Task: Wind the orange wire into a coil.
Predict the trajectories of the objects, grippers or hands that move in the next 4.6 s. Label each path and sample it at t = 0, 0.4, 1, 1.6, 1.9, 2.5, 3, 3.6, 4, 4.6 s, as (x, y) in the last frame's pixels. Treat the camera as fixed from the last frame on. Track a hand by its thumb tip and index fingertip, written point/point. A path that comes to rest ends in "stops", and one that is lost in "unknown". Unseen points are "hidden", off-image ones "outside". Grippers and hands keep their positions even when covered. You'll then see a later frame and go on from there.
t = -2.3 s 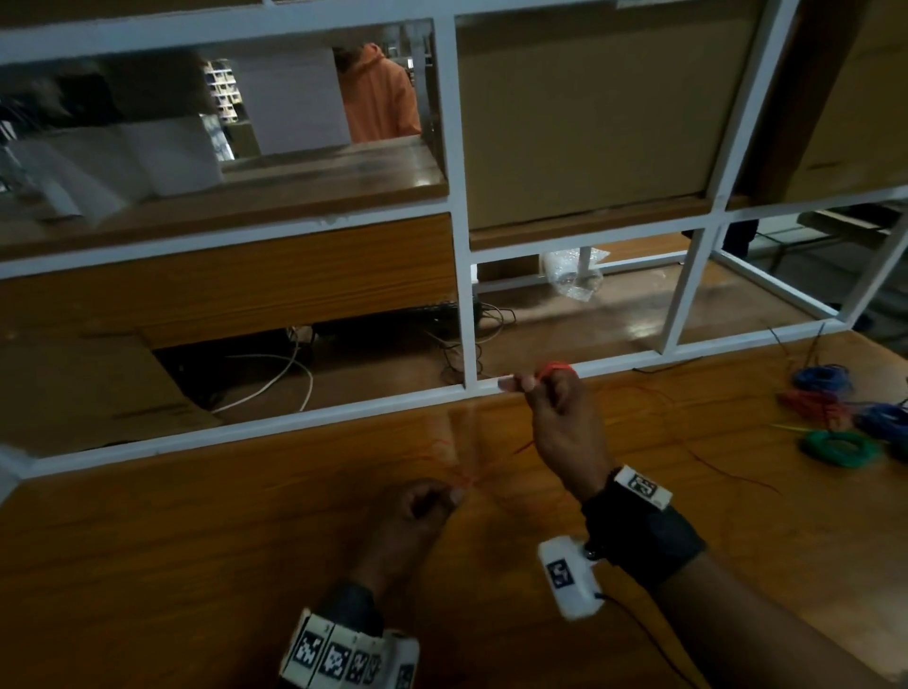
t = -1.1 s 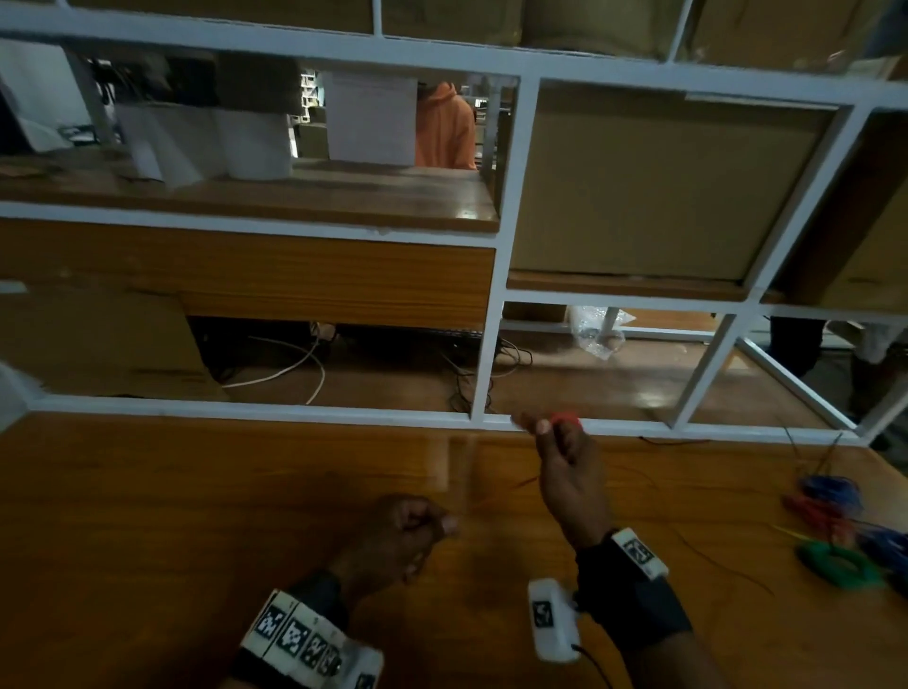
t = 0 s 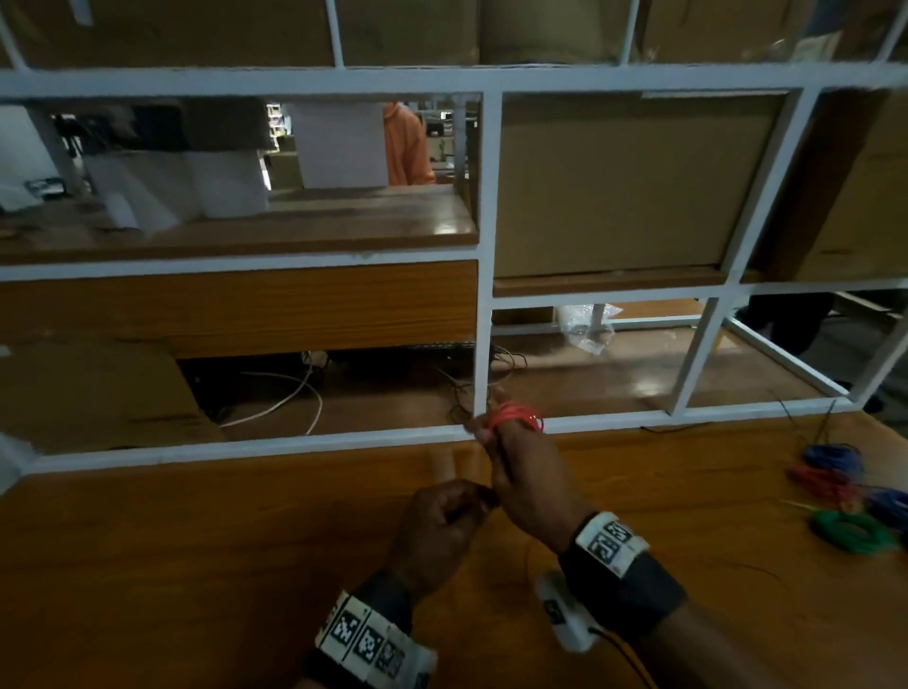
orange wire: (512, 418) (523, 453) (486, 456) (492, 489) (484, 492) (526, 422) (482, 526) (504, 452) (471, 556) (582, 408)
left hand: (490, 502)/(505, 503) (449, 504)/(452, 488) (481, 460)/(485, 466) (443, 484)/(449, 483) (440, 447)/(447, 442) (456, 489)/(460, 498) (448, 459)/(454, 457) (449, 492)/(451, 497) (436, 498)/(437, 489) (484, 549)/(492, 562)
right hand: (485, 439)/(475, 442) (507, 493)/(503, 496) (486, 432)/(462, 426) (473, 496)/(475, 530) (480, 465)/(459, 499) (504, 455)/(496, 456) (472, 513)/(447, 536) (484, 476)/(484, 490) (465, 570)/(447, 591) (553, 402)/(535, 416)

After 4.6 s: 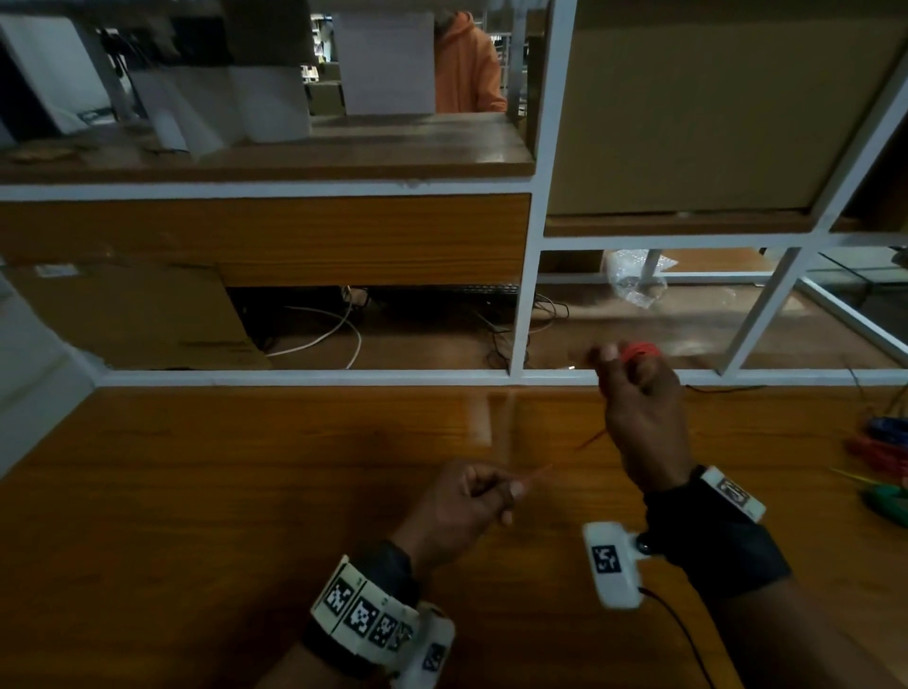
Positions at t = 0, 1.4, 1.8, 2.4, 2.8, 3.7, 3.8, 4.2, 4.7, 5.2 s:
orange wire: (638, 354) (544, 510) (525, 454) (536, 485) (510, 448) (530, 502) (536, 498) (534, 476) (583, 519) (611, 516)
left hand: (523, 485)/(530, 498) (477, 444)/(481, 455) (506, 420)/(515, 424) (478, 448)/(482, 451) (518, 459)/(523, 452) (515, 459)/(539, 450) (522, 456)/(542, 446) (526, 431)/(545, 429) (550, 412)/(563, 436) (596, 482)/(603, 489)
right hand: (606, 346)/(585, 360) (519, 494)/(529, 541) (542, 445)/(520, 438) (514, 490)/(530, 526) (525, 420)/(502, 426) (525, 474)/(523, 504) (533, 467)/(527, 493) (542, 458)/(538, 436) (590, 498)/(583, 472) (615, 495)/(610, 475)

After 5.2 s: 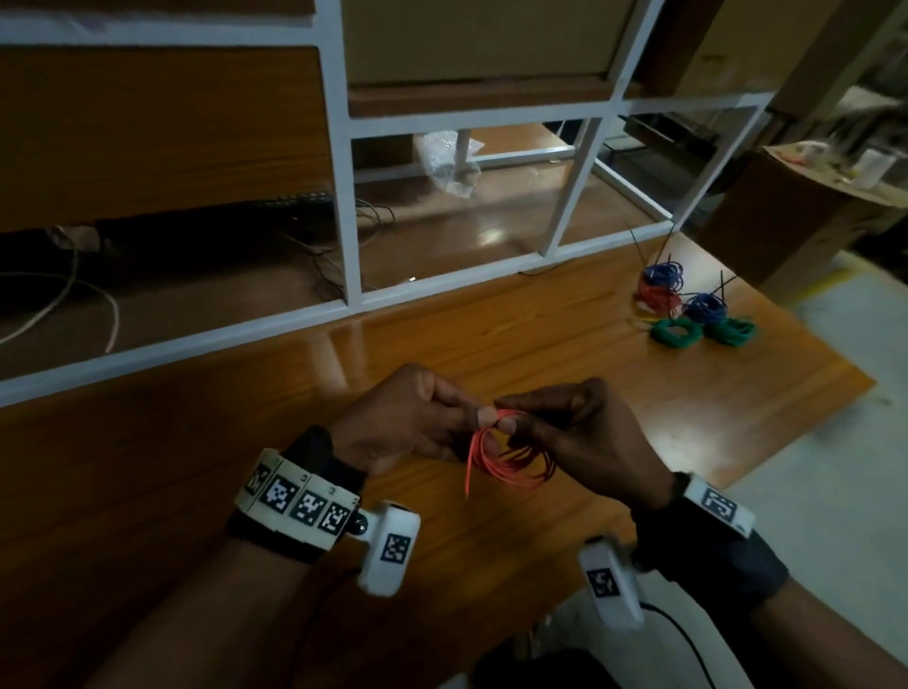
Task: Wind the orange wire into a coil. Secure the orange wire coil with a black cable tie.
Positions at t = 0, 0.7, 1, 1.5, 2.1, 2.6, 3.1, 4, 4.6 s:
orange wire: (511, 448) (537, 302) (531, 292) (524, 300) (527, 324) (503, 329) (530, 334) (536, 333) (546, 340)
black cable tie: (548, 269) (548, 269) (532, 272) (558, 268) (545, 320) (551, 317) (535, 333) (546, 345) (553, 345)
left hand: (492, 419)/(496, 420) (519, 294)/(512, 299) (514, 288)/(509, 286) (508, 296)/(506, 293) (512, 315)/(506, 313) (494, 323)/(483, 320) (514, 330)/(508, 323) (520, 323)/(520, 327) (528, 333)/(532, 333)
right hand: (509, 423)/(499, 404) (574, 262)/(571, 276) (540, 258)/(544, 275) (552, 283)/(554, 289) (564, 332)/(571, 334) (584, 336)/(577, 335) (571, 352)/(562, 355) (594, 323)/(574, 345) (594, 352)/(597, 343)

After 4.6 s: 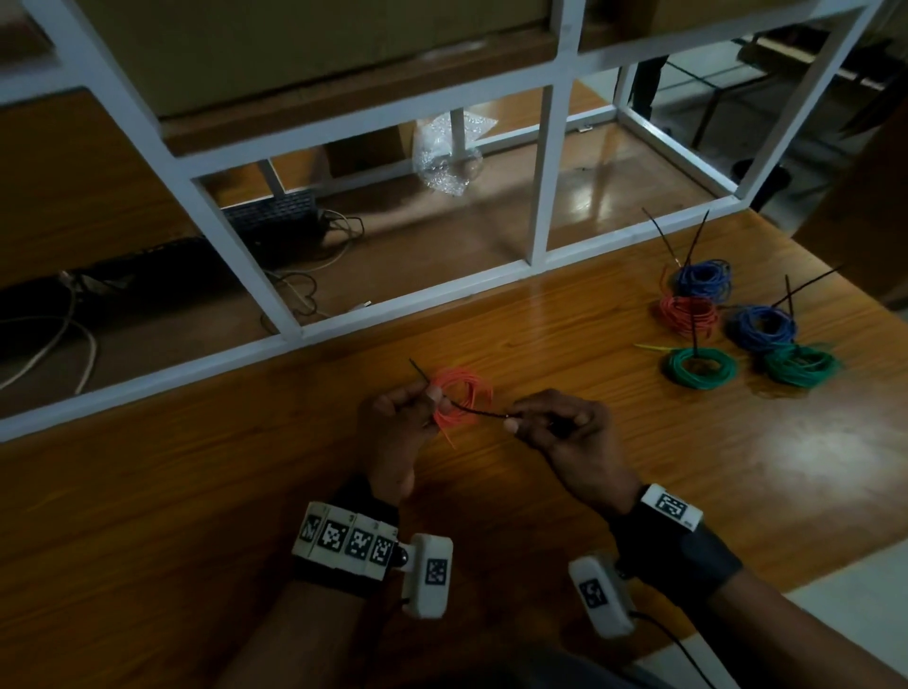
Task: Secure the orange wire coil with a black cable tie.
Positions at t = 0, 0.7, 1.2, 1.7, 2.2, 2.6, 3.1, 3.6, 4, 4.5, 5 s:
orange wire: (460, 398) (472, 404) (469, 399) (472, 399) (465, 398) (468, 397) (476, 388) (481, 401) stops
black cable tie: (463, 408) (478, 382) (473, 378) (475, 386) (480, 404) (480, 406) (490, 390) (500, 385) (493, 390) (487, 396) (485, 405)
left hand: (434, 390)/(441, 389) (459, 389)/(473, 395) (460, 386)/(476, 385) (457, 403)/(472, 405) (452, 417)/(469, 383) (451, 412)/(463, 379) (463, 400)/(481, 375) (471, 391)/(484, 392) (470, 395)/(483, 397) (468, 405)/(483, 405) (472, 420)/(480, 401)
right hand: (510, 422)/(511, 411) (481, 372)/(478, 364) (482, 372)/(472, 362) (491, 383)/(478, 370) (496, 387)/(490, 384) (493, 394)/(493, 390) (510, 376)/(506, 366) (514, 378)/(510, 367) (509, 382)/(502, 371) (503, 391)/(497, 377) (501, 401)/(490, 388)

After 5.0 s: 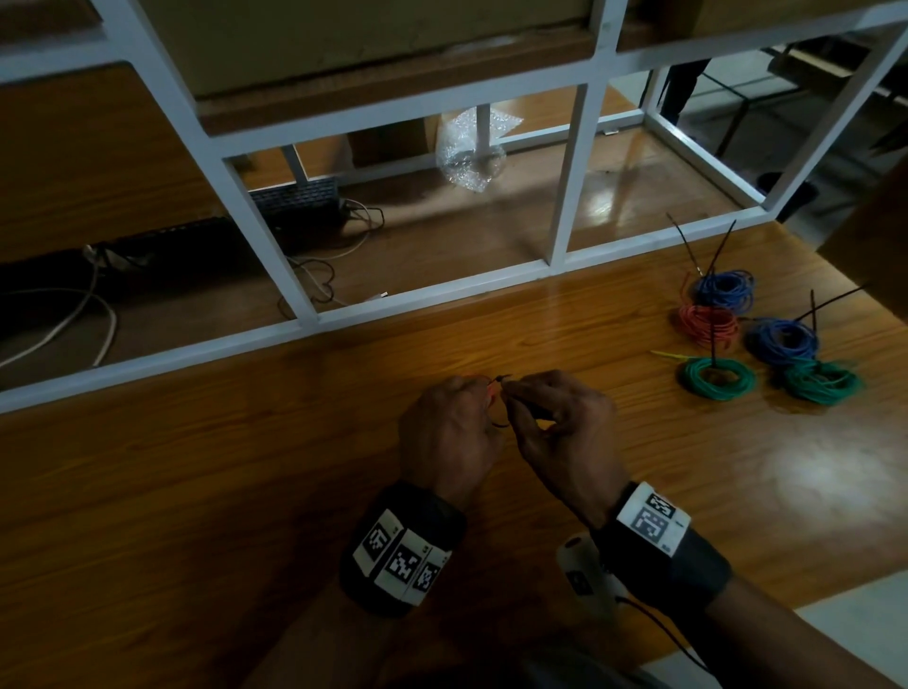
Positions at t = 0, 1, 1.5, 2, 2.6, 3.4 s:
orange wire: (492, 393) (511, 400) (529, 426) (522, 408) (550, 394) (655, 427)
black cable tie: (501, 402) (518, 388) (536, 366) (526, 352) (558, 355) (611, 343)
left hand: (487, 416)/(496, 398) (504, 396)/(505, 361) (513, 419)/(522, 395) (505, 395)/(512, 374) (519, 400)/(541, 369) (637, 402)/(633, 390)
right hand: (517, 399)/(507, 385) (519, 365)/(521, 366) (553, 312)/(552, 315) (547, 298)/(546, 301) (581, 302)/(581, 307) (668, 410)/(659, 397)

